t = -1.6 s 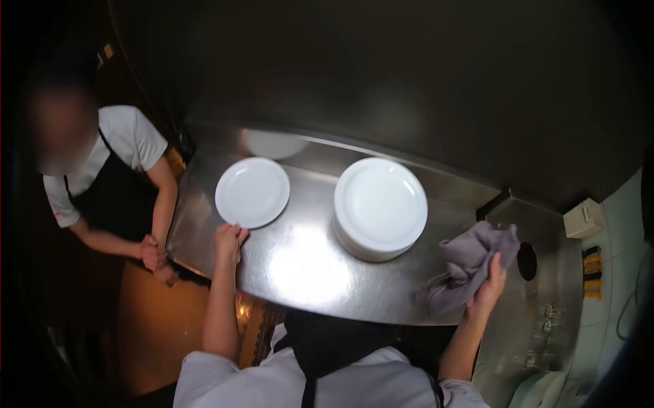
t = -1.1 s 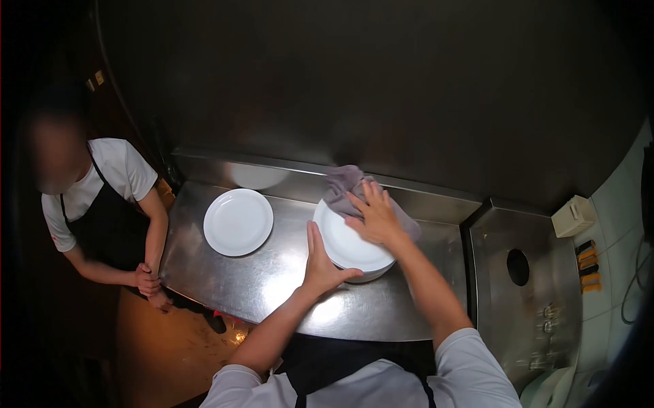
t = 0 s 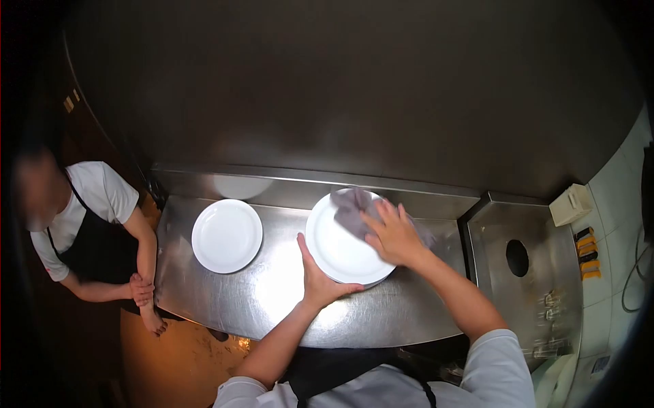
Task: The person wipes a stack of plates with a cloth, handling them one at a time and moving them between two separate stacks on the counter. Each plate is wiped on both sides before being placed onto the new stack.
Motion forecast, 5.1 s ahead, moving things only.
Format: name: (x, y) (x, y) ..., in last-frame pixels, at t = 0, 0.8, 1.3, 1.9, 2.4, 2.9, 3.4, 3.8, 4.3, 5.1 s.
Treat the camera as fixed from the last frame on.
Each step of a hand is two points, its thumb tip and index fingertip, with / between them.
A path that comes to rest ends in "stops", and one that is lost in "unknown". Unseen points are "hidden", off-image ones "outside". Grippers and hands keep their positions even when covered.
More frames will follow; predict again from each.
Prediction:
grey-purple cloth: (368, 216) (326, 250) (377, 222) (381, 186) (344, 263) (331, 260) (385, 202) (360, 252) (406, 221) (337, 264)
round white plate: (353, 237) (355, 246) (356, 246) (355, 246) (356, 241) (355, 242) (359, 244) (365, 243) (375, 244) (288, 248)
left hand: (362, 290)/(298, 240) (361, 295)/(321, 252) (368, 298)/(307, 249) (363, 301)/(302, 250) (366, 304)/(318, 247) (352, 293)/(329, 254) (329, 261)/(319, 232) (322, 272)/(326, 253) (347, 231)/(326, 214) (331, 246)/(341, 256)
right hand: (367, 238)/(362, 214) (314, 276)/(305, 250) (361, 238)/(359, 216) (372, 199)/(384, 169) (356, 290)/(344, 269) (326, 292)/(317, 264) (391, 235)/(388, 213) (357, 285)/(345, 260) (407, 255)/(412, 226) (334, 332)/(337, 296)

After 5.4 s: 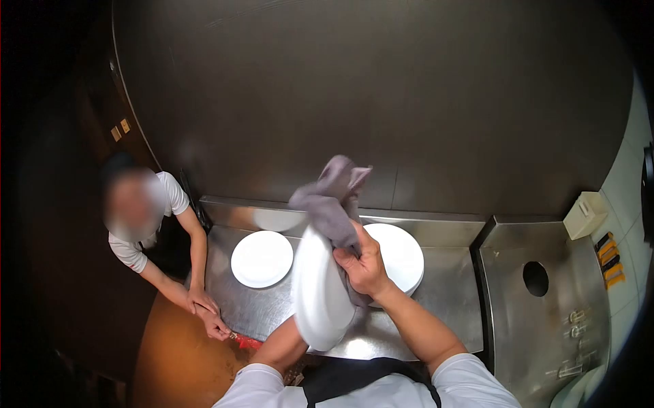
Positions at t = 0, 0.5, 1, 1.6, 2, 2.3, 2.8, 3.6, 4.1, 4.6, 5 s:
grey-purple cloth: (333, 209) (364, 216) (366, 239) (410, 260) (420, 233) (345, 249) (424, 223) (286, 302) (323, 294) (347, 268) (403, 267)
round white plate: (323, 286) (317, 280) (319, 274) (376, 214) (362, 261) (363, 284) (363, 221) (326, 255) (330, 282) (327, 310) (350, 248)
left hand: (334, 256)/(347, 267) (333, 245)/(348, 257) (334, 239)/(347, 251) (353, 240)/(331, 220) (334, 265)/(331, 247) (357, 269)/(365, 250) (322, 231)/(319, 227) (326, 248)/(346, 258) (332, 249)/(352, 260) (334, 247)/(352, 260) (332, 203)/(315, 207)
right hand: (331, 255)/(335, 221) (354, 261)/(362, 230) (352, 288)/(357, 251) (416, 236)/(426, 224) (403, 250)/(411, 222) (383, 264)/(361, 238) (414, 223)/(433, 205) (324, 327)/(314, 292) (333, 323)/(321, 291) (341, 317)/(345, 275) (385, 263)/(390, 246)

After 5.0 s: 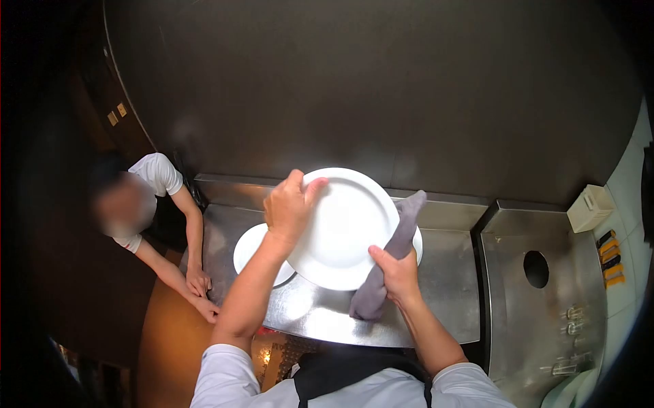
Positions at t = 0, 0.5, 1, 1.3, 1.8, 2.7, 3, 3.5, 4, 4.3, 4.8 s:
grey-purple cloth: (393, 253) (396, 252) (431, 250) (429, 251) (432, 257) (357, 232) (389, 225) (373, 256) (356, 237) (356, 178) (368, 217)
round white plate: (339, 228) (346, 220) (262, 280) (254, 276) (268, 254) (275, 240) stops
left hand: (319, 181)/(301, 185) (306, 231)/(299, 219) (244, 295)/(237, 291) (242, 291)/(232, 287) (259, 279)/(252, 273) (387, 282)/(354, 242) (388, 280)/(339, 239) (376, 290)/(373, 250) (388, 283)/(350, 241) (389, 282)/(337, 242) (381, 281)/(374, 270)
right hand: (373, 248)/(380, 229) (384, 229)/(391, 217) (442, 229)/(442, 221) (440, 232)/(439, 223) (443, 240)/(444, 231) (349, 254)/(351, 233) (391, 252)/(392, 231) (371, 277)/(359, 258) (356, 231)/(355, 221) (358, 219)/(365, 191) (359, 238)/(359, 225)

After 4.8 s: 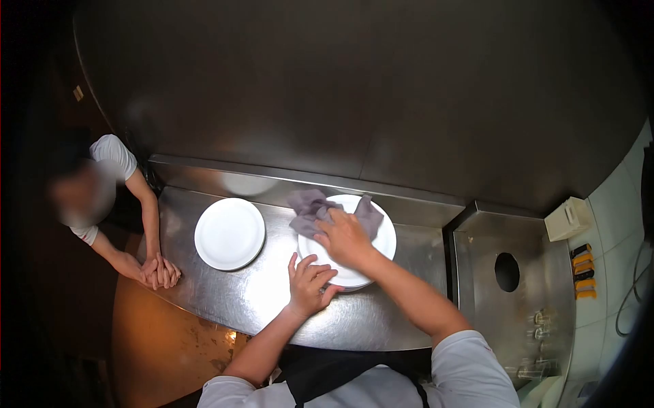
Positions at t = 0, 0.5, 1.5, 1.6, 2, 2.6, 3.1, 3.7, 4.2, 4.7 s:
grey-purple cloth: (329, 214) (359, 232) (344, 216) (330, 207) (350, 250) (414, 211) (321, 278) (282, 326) (393, 261) (387, 260)
round white plate: (347, 241) (344, 242) (340, 239) (344, 240) (348, 242) (359, 225) (282, 266) (300, 301) (324, 248) (329, 230)
left hand: (342, 288)/(334, 275) (341, 288)/(332, 273) (349, 288)/(291, 244) (349, 288)/(294, 242) (323, 278)/(299, 235) (324, 203)/(309, 204) (308, 240)/(320, 245) (303, 255)/(316, 263) (289, 189)/(275, 200) (284, 249)/(268, 223)
right hand: (318, 238)/(318, 223) (348, 254)/(359, 251) (351, 241)/(346, 218) (327, 231)/(324, 208) (353, 278)/(351, 254) (398, 233)/(420, 212) (316, 336)/(319, 303) (291, 354)/(285, 330) (369, 276)/(402, 237) (373, 246)/(384, 223)

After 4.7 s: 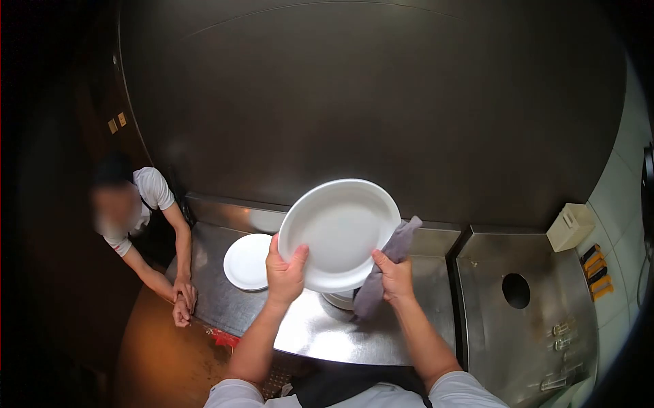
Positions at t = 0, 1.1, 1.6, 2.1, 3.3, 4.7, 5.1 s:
grey-purple cloth: (386, 263) (422, 260) (410, 263) (336, 250) (369, 231) (363, 210) (335, 269)
round white plate: (339, 236) (238, 276) (251, 262) stops
left hand: (306, 246)/(295, 229) (228, 290)/(215, 288) (242, 284)/(230, 284) (337, 303)/(334, 291) (364, 301)/(336, 282) (367, 299)/(312, 272) (343, 282)/(325, 275)
right hand: (373, 250)/(383, 236) (425, 250)/(436, 238) (415, 254)/(423, 240) (333, 270)/(331, 244) (366, 234)/(375, 221) (358, 222)/(367, 206) (341, 290)/(335, 272)

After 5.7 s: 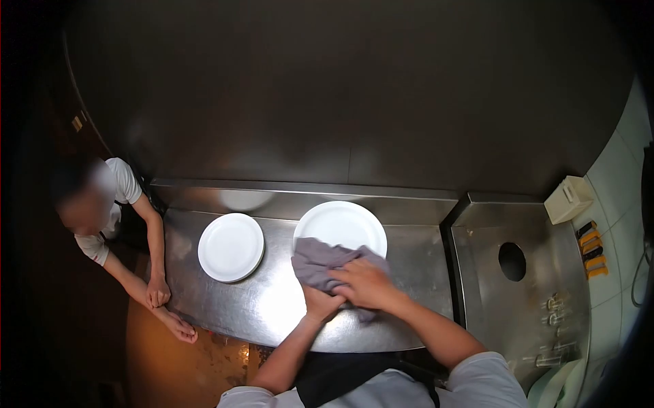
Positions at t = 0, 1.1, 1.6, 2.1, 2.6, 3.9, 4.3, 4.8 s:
grey-purple cloth: (332, 267) (380, 234) (389, 240) (407, 233) (349, 223) (396, 245) (385, 242) (331, 149)
round white plate: (340, 246) (338, 243) (339, 242) (350, 236) (326, 237) (341, 200) (308, 233) (288, 280)
left hand: (342, 288)/(306, 259) (328, 213)/(320, 205) (314, 214)/(304, 212) (330, 200)/(313, 200) (335, 209)/(348, 212) (276, 190)/(259, 165) (256, 246)/(245, 226) (241, 266)/(236, 247)
right hand: (337, 286)/(331, 267) (373, 245)/(385, 219) (374, 251)/(395, 235) (383, 254)/(399, 239) (329, 271)/(335, 245) (387, 217)/(397, 201) (355, 241)/(366, 208) (315, 229)/(332, 180)

